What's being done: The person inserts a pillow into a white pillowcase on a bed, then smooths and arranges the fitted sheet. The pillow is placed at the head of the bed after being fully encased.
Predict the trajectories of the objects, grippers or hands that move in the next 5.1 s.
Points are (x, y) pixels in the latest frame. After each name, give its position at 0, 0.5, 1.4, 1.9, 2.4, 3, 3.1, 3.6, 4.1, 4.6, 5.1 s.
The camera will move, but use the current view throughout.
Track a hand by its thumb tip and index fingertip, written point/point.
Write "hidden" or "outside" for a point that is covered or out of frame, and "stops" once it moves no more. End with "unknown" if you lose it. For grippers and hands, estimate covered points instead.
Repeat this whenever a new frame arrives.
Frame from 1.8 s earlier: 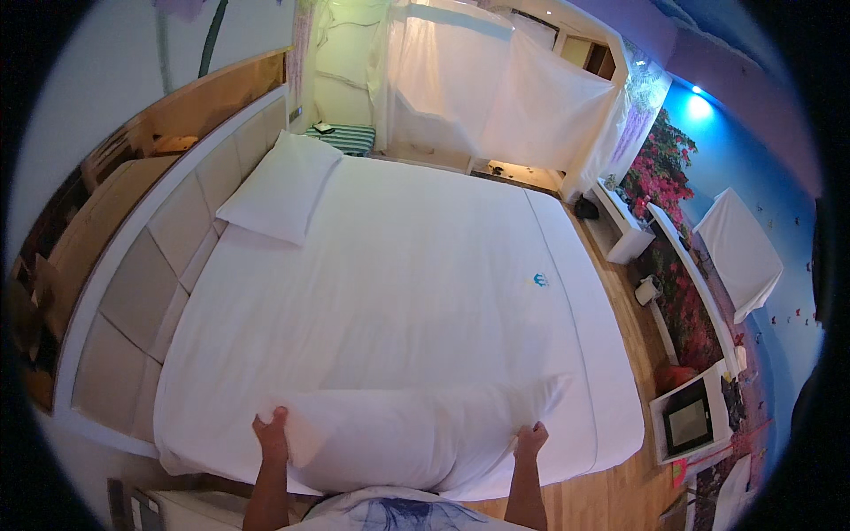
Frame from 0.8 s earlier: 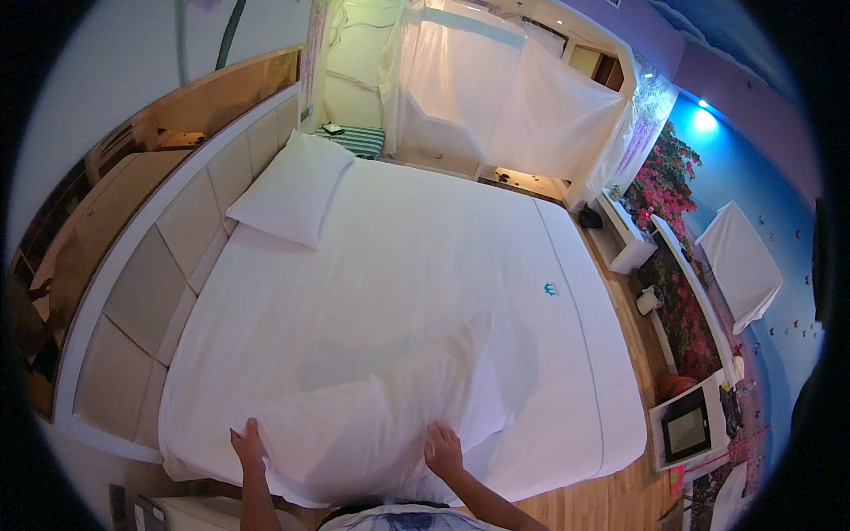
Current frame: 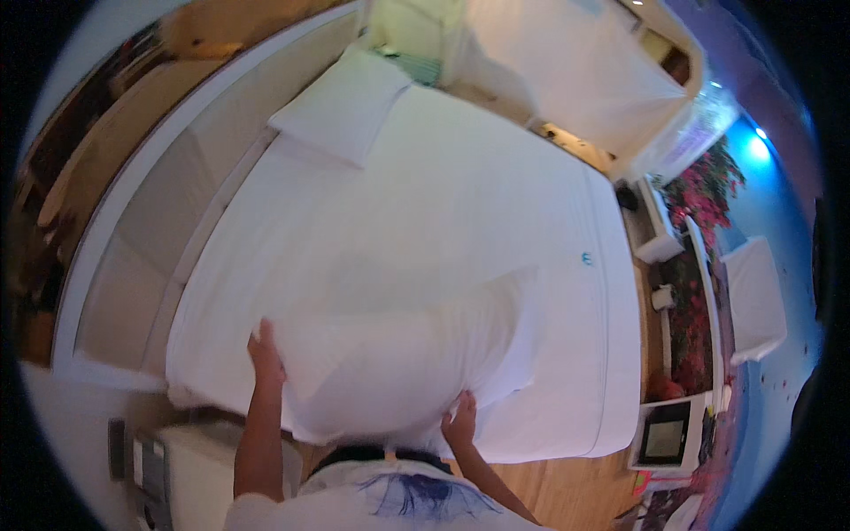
white pillow in pillowcase: (396, 365) (379, 346) (397, 352) (410, 338) (421, 347) (425, 355) (427, 360) (438, 376) (409, 375) (313, 288) (252, 232)
left hand: (265, 320)/(270, 319) (268, 354)/(263, 355) (286, 409)/(297, 410) (329, 356)/(312, 335) (359, 318)/(337, 309) (367, 344)/(347, 340) (364, 350)/(347, 348) (394, 384)/(375, 382) (385, 375)/(363, 373) (225, 266)/(218, 272) (214, 270)/(197, 250)
right hand: (449, 414)/(465, 392) (449, 401)/(464, 380) (480, 383)/(469, 387) (474, 378)/(462, 385) (457, 396)/(440, 399) (464, 397)/(450, 382) (460, 396)/(445, 383) (457, 400)/(442, 392) (449, 399)/(433, 395) (382, 291)/(370, 290) (288, 283)/(297, 271)

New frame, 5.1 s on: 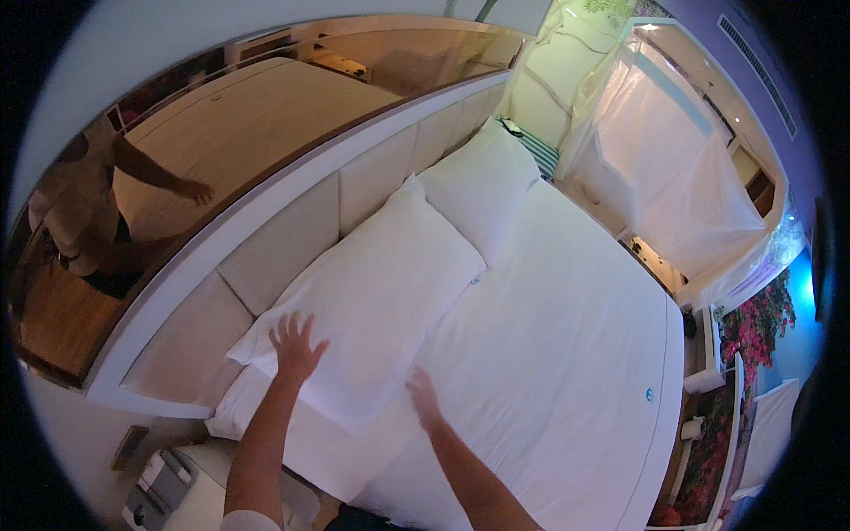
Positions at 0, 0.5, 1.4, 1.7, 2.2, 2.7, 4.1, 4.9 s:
white pillow in pillowcase: (365, 303) (359, 309) (364, 314) (371, 311) (373, 311) (367, 323) stops
white bed sheet with blue stripe: (531, 352) (531, 352) (531, 352) (531, 352) (531, 352) (540, 383) (549, 427) (572, 435)
left hand: (325, 346)/(309, 317) (253, 353)/(227, 354) (329, 369)/(319, 347) (317, 350)/(308, 321) (328, 445)/(321, 420) (375, 525)/(387, 508) outside/(484, 524) (519, 497)/(528, 481)
right hand: (406, 382)/(414, 368) (351, 420)/(369, 408) (358, 457)/(364, 455) (351, 456)/(360, 458) (376, 500)/(376, 488) (431, 516)/(438, 500) (497, 526)/(507, 519) (536, 505)/(544, 496)

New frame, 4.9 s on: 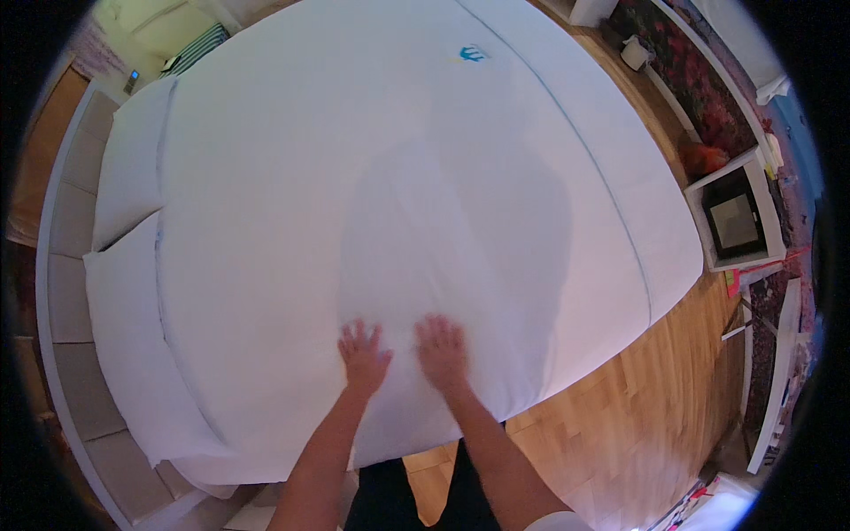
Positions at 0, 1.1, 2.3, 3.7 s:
white bed sheet with blue stripe: (372, 219) (392, 292) (396, 292) (536, 206)
left hand: (390, 354)/(378, 328) (557, 453)/(562, 440) (571, 442)/(573, 430) (716, 342)/(717, 332)
right hand: (423, 347)/(422, 326) (629, 354)/(635, 343) (592, 403)/(573, 392) (709, 315)/(709, 312)

